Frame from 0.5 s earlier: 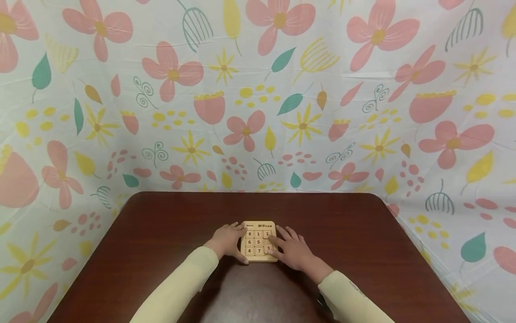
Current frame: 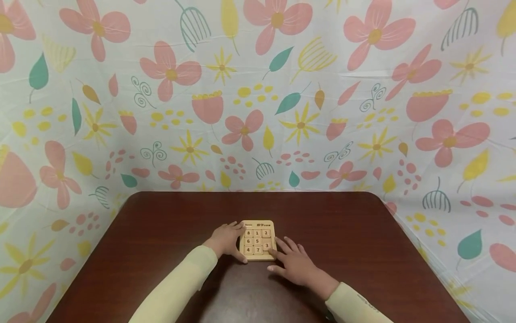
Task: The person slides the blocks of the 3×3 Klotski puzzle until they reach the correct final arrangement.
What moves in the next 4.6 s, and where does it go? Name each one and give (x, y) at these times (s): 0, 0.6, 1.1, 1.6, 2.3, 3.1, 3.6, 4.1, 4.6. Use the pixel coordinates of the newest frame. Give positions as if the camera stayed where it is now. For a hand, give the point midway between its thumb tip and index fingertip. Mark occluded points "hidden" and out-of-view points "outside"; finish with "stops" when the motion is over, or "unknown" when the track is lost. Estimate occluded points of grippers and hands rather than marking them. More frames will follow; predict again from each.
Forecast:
right hand: (276, 258) (270, 258) (278, 260) (259, 260) (259, 250) (258, 242) (266, 243) (259, 241) (277, 243)

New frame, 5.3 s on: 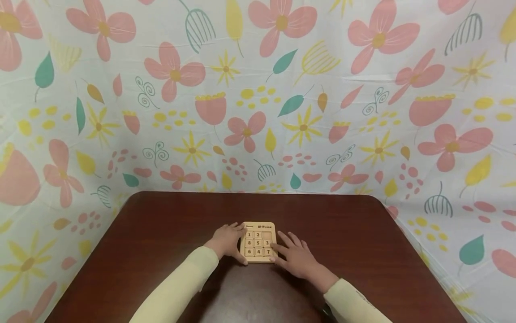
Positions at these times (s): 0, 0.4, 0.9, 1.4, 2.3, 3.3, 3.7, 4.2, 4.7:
wooden number tile 4: (259, 252) (259, 252) (259, 252) (259, 252) (258, 243) (259, 243) (259, 243) (259, 243) (250, 243)
right hand: (278, 252) (278, 249) (272, 247) (278, 251) (266, 253) (262, 253) (259, 260) (278, 251) (268, 250)

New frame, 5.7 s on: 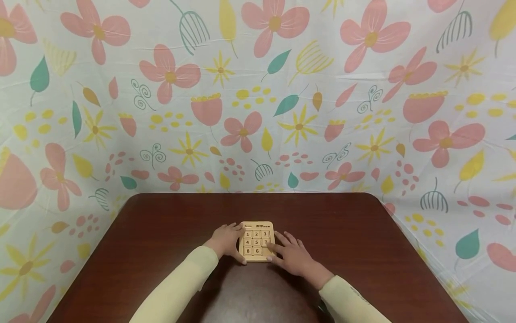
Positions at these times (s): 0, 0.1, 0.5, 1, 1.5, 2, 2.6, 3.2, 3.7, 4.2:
right hand: (275, 252) (273, 254) (273, 262) (270, 251) (267, 250) (266, 263) (258, 253) (268, 252) (260, 251) unknown

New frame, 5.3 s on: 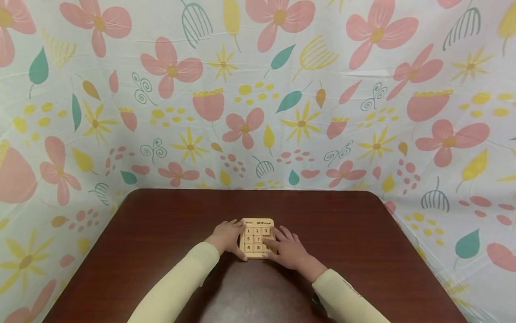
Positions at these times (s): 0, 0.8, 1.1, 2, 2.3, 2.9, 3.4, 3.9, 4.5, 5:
right hand: (272, 247) (277, 250) (267, 255) (268, 247) (269, 258) (266, 254) (267, 247) (266, 257) (259, 260) (258, 249)

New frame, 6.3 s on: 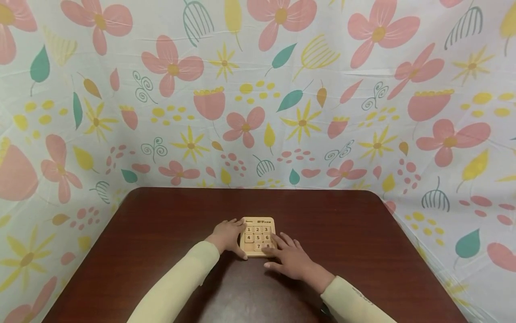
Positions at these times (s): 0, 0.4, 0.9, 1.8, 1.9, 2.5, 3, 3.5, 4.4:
wooden number tile 8: (268, 247) (268, 247) (268, 247) (268, 247) (268, 247) (268, 247) (268, 247) (265, 246) (257, 247)
right hand: (272, 258) (270, 258) (262, 259) (268, 256) (274, 254) (302, 261) (282, 259) (274, 259) (271, 257)

